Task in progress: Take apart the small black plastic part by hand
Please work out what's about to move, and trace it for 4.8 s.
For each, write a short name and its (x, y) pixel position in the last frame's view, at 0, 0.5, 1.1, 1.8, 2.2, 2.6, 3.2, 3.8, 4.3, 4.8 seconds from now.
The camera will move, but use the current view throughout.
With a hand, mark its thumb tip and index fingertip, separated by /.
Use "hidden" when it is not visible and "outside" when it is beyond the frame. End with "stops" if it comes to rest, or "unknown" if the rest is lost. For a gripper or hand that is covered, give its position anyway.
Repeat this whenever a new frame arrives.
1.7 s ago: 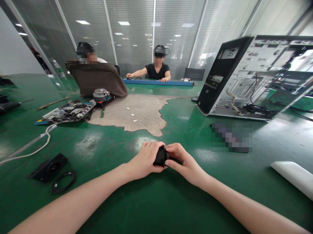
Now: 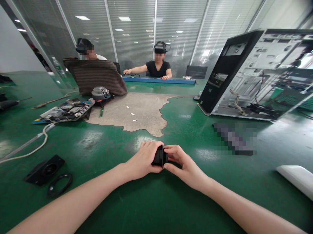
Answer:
small black threaded cap: (165, 157) (165, 157) (165, 157) (166, 156) (166, 157) (171, 152) (165, 156) stops
right hand: (172, 165)/(170, 154) (171, 165)/(170, 153) (172, 165)/(170, 153) (172, 161)/(173, 154) (172, 165)/(171, 154) (176, 157)/(176, 149) (167, 162)/(172, 154) (171, 162)/(169, 154) (171, 160)/(169, 152) (172, 160)/(169, 155)

